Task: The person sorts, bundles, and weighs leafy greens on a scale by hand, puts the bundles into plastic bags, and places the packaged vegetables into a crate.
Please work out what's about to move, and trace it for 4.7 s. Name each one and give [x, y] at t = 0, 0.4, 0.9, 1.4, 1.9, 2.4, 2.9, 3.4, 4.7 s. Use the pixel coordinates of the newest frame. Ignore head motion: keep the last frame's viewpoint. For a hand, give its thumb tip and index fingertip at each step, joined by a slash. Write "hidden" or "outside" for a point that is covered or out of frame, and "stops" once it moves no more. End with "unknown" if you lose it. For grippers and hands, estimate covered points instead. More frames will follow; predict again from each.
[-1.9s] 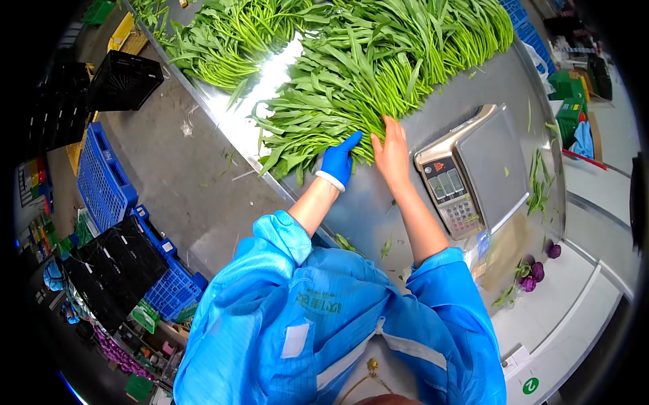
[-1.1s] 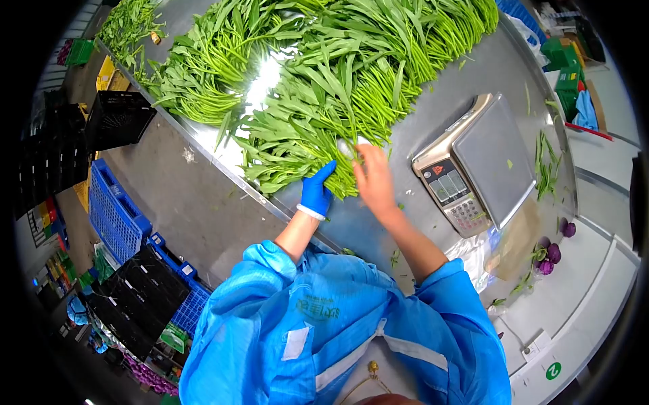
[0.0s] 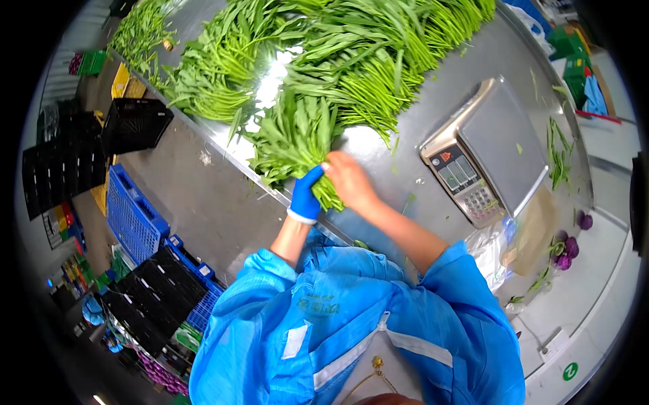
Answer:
large bunch of water spinach: [299, 147] [291, 166] [530, 129] [509, 142] [516, 146] [510, 141] stops
left hand: [314, 170]/[321, 160] [335, 202]/[332, 180] [533, 176]/[532, 164] [508, 163]/[504, 146] [530, 177]/[542, 173] [519, 172]/[531, 169] [524, 178]/[539, 177] [524, 179]/[539, 179] [358, 141]/[362, 131]
right hand: [326, 168]/[330, 153] [347, 220]/[355, 187] [534, 187]/[536, 177] [528, 189]/[536, 189] [530, 183]/[534, 181] [531, 176]/[532, 178] [535, 188]/[533, 188] [585, 221]/[587, 217] [458, 233]/[464, 216]

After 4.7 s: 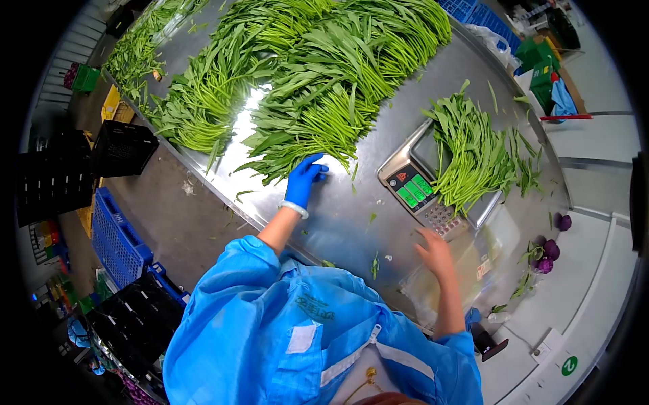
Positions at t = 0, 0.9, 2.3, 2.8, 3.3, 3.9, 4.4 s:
handful of water spinach: [330, 71] [338, 44] [516, 136] hidden hidden hidden hidden
left hand: [317, 167]/[322, 158] [347, 126]/[354, 120] [359, 176]/[366, 174] [364, 209]/[371, 199] [384, 211]/[389, 206] [469, 190]/[475, 179] [474, 184]/[486, 179]
right hand: [418, 245]/[422, 229] [364, 79]/[372, 64] [476, 177]/[496, 177] [474, 234]/[486, 233] [480, 207]/[485, 205] [491, 187]/[486, 190] [496, 187]/[489, 187]

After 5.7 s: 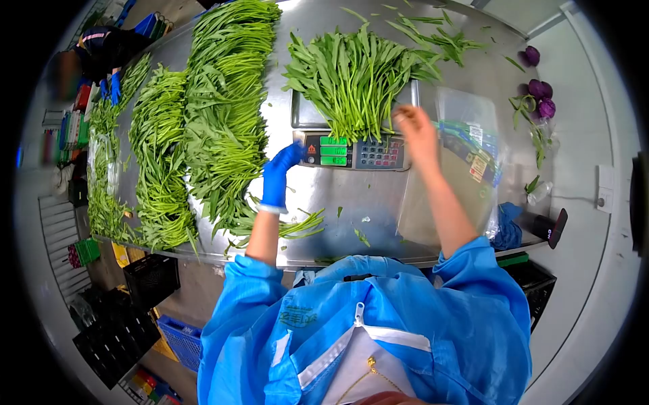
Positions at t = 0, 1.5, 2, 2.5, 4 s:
large bunch of water spinach: [355, 83] [476, 182] [483, 190] [475, 188] [466, 190]
few water spinach stalks: hidden hidden [488, 197] [482, 199] [322, 235]
left hand: [295, 152]/[302, 144] [445, 211]/[442, 207] [463, 220]/[459, 220] [463, 225]/[462, 216] [340, 234]/[343, 223]
right hand: [389, 121]/[390, 114] [473, 215]/[472, 216] [484, 222]/[483, 220] [475, 229]/[480, 224] [413, 244]/[414, 240]

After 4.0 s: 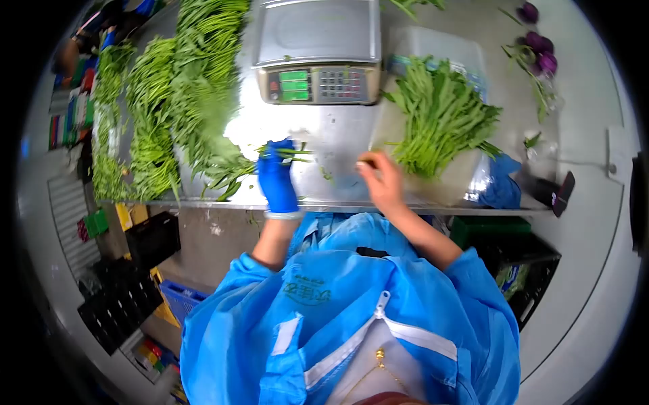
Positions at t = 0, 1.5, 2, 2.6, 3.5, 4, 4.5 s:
large bunch of water spinach: [441, 116] [441, 116] [456, 133] [445, 129] [455, 149] [435, 158] [467, 160]
translucent beige wrapping sheet: [431, 177] [426, 162] [442, 173] [423, 167] [450, 135] [432, 149] [476, 141]
clear plastic bag with blue label: hidden hidden hidden hidden [441, 121] [441, 121] [412, 146]
left hand: [276, 151]/[283, 143] [389, 115]/[391, 110] [442, 119]/[444, 95] [401, 101]/[401, 88] [401, 132]/[409, 123] [392, 169]/[402, 143] [413, 173]/[417, 171]
right hand: [360, 166]/[362, 162] [444, 186]/[446, 186] [453, 159]/[459, 148] [434, 201]/[431, 191] [425, 166]/[427, 164] [416, 172]/[413, 152] [480, 172]/[495, 141]

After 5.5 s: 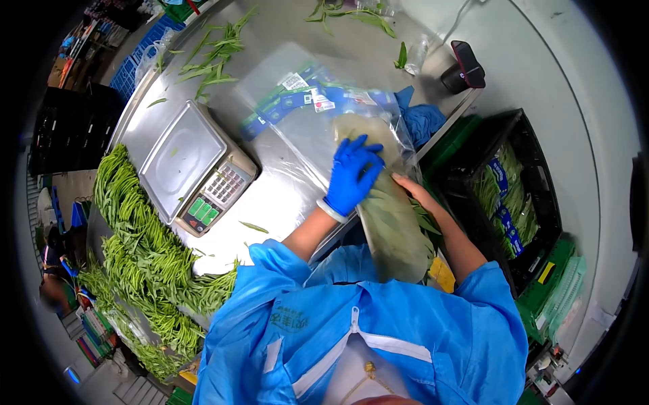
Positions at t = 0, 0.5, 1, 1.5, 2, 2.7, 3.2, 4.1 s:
large bunch of water spinach: [390, 211] [349, 174] [318, 211] [291, 196] [299, 202] [295, 230] [315, 219] [330, 226]
translucent beige wrapping sheet: [385, 202] [345, 160] [296, 188] [308, 166] [301, 176] [320, 55] [299, 74] [299, 74]
clear plastic bag with blue label: [355, 142] [342, 145] [317, 185] [319, 186] [334, 185] [331, 190] [333, 204] [333, 214]
left hand: [383, 173]/[385, 167] [339, 198]/[345, 190] [272, 216]/[295, 228] [227, 234]/[266, 253] [260, 241]/[295, 255] [251, 268]/[289, 289] [307, 296]/[323, 288] [337, 292]/[343, 287]
right hand: [396, 176]/[383, 179] [358, 145]/[354, 146] [361, 210]/[355, 193] [337, 179]/[369, 187] [283, 272]/[297, 267] [339, 199]/[323, 170] [396, 267]/[392, 266] [372, 311]/[371, 309]

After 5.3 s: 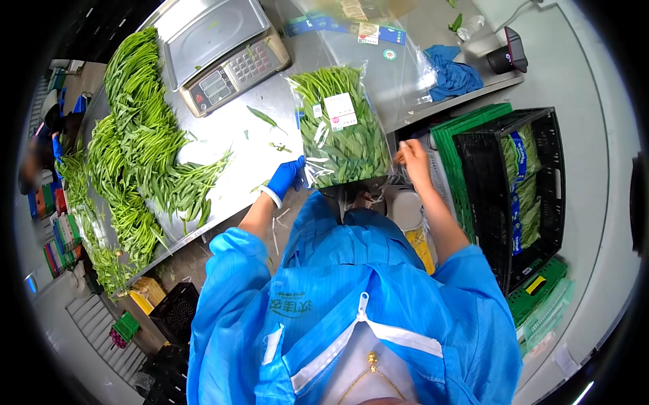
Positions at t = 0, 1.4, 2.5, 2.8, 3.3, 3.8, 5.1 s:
large bunch of water spinach: [340, 127] [451, 108] [530, 184] [515, 168] hidden hidden hidden
clear plastic bag with blue label: [340, 130] [452, 107] [529, 185] [515, 168] hidden hidden hidden
small bunch of water spinach: [195, 185] [195, 185] [195, 185] [195, 185] [195, 185] [189, 191] [136, 198]
left hand: [302, 156]/[306, 173] [396, 128]/[401, 103] [377, 132]/[378, 129] [336, 169]/[340, 160] [240, 204]/[239, 195] [211, 186]/[212, 180] [141, 178]/[143, 172]
right hand: [399, 145]/[400, 151] [521, 128]/[524, 109] [531, 203]/[542, 209] [511, 183]/[526, 173] [324, 157]/[314, 144] [221, 179]/[214, 171] [123, 98]/[125, 96]

